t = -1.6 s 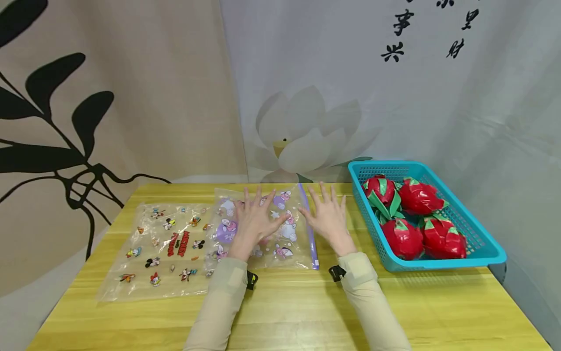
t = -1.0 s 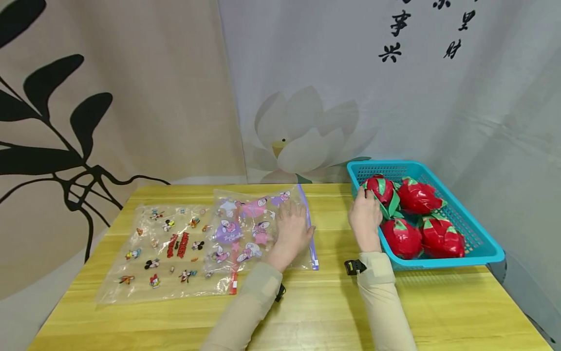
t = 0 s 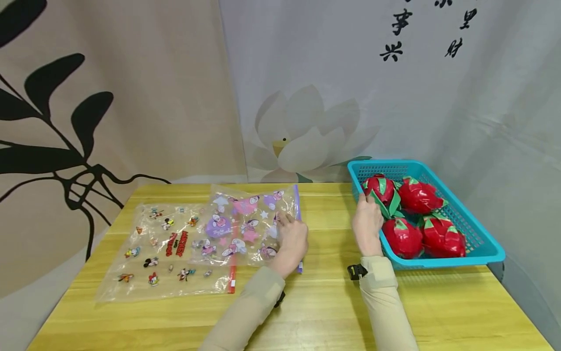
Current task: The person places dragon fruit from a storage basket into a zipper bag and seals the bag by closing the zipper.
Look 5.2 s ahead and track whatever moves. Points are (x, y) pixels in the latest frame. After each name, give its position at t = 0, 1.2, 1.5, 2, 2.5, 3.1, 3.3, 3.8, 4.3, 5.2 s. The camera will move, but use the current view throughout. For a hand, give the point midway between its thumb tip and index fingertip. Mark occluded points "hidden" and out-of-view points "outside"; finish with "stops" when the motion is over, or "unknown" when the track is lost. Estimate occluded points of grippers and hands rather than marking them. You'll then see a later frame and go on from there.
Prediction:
clear zipper bag with purple cartoon print: (252, 226) (255, 219) (254, 218) (253, 216) (253, 217) (253, 214) (253, 214) (254, 214) (261, 213) (263, 214)
left hand: (294, 230) (285, 229) (280, 227) (281, 224) (274, 224) (264, 211) (261, 207) (260, 206) (270, 207) (263, 205)
right hand: (356, 199) (356, 200) (325, 209) (290, 224) (285, 228) (286, 235) (286, 236) (285, 241) (284, 248) (285, 245)

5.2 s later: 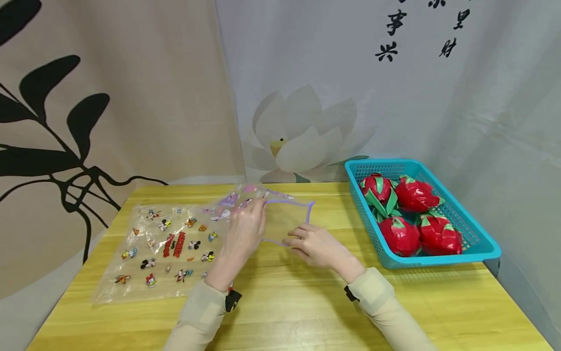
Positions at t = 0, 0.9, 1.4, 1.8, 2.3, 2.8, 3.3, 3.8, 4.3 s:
red dragon fruit: (415, 196) (415, 196) (413, 194) (411, 193) (412, 190) (408, 182) (405, 173) (380, 178) (352, 195)
right hand: (283, 245) (400, 178) (404, 191) (403, 190) (404, 188) (403, 181) (400, 173) (374, 178) (349, 200)

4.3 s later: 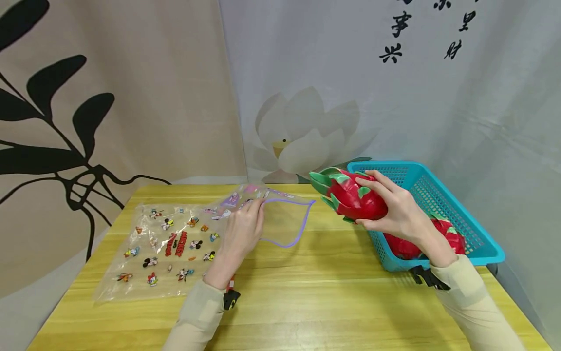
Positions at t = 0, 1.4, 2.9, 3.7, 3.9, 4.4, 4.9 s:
red dragon fruit: (356, 196) (313, 233) (292, 217) (284, 225) (281, 228) (278, 235) (279, 237)
left hand: (259, 204) (260, 203) (263, 206) (265, 208) (264, 209) (268, 214) (266, 218)
right hand: (352, 201) (311, 237) (287, 216) (277, 224) (274, 229) (268, 236) (272, 240)

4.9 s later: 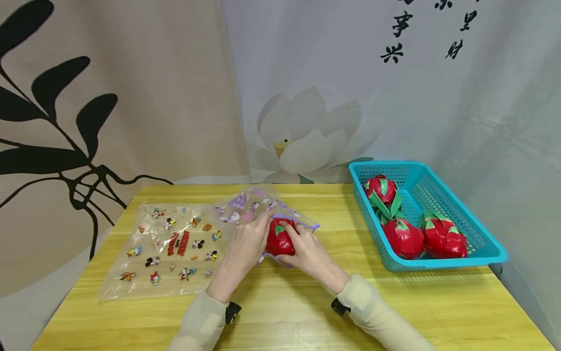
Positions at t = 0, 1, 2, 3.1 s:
red dragon fruit: (280, 236) (280, 235) (274, 222) (272, 217)
right hand: (273, 240) (271, 239) (267, 223) (267, 230)

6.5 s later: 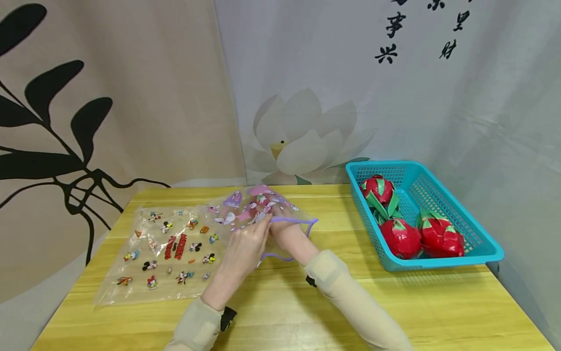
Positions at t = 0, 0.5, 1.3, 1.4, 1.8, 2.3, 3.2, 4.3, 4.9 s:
red dragon fruit: (378, 193) (378, 193) (378, 193) (378, 193) (378, 193) (375, 191) (375, 191) (379, 167) (358, 164)

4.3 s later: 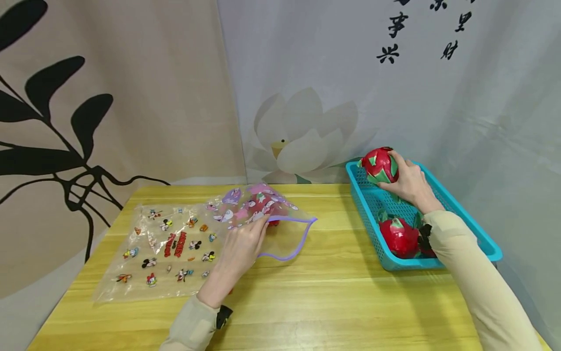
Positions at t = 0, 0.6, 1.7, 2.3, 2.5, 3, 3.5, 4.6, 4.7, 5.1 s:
red dragon fruit: (380, 167) (361, 165) (313, 235) (295, 249) (290, 247) (281, 245) (272, 244) (262, 241) (261, 241) (256, 241)
left hand: (263, 221) (262, 220) (260, 217) (260, 218) (260, 220) (260, 221) (259, 223) (258, 225) (257, 226) (253, 227)
right hand: (378, 167) (360, 169) (316, 244) (298, 259) (292, 254) (275, 248) (263, 247) (252, 248) (251, 249) (247, 248)

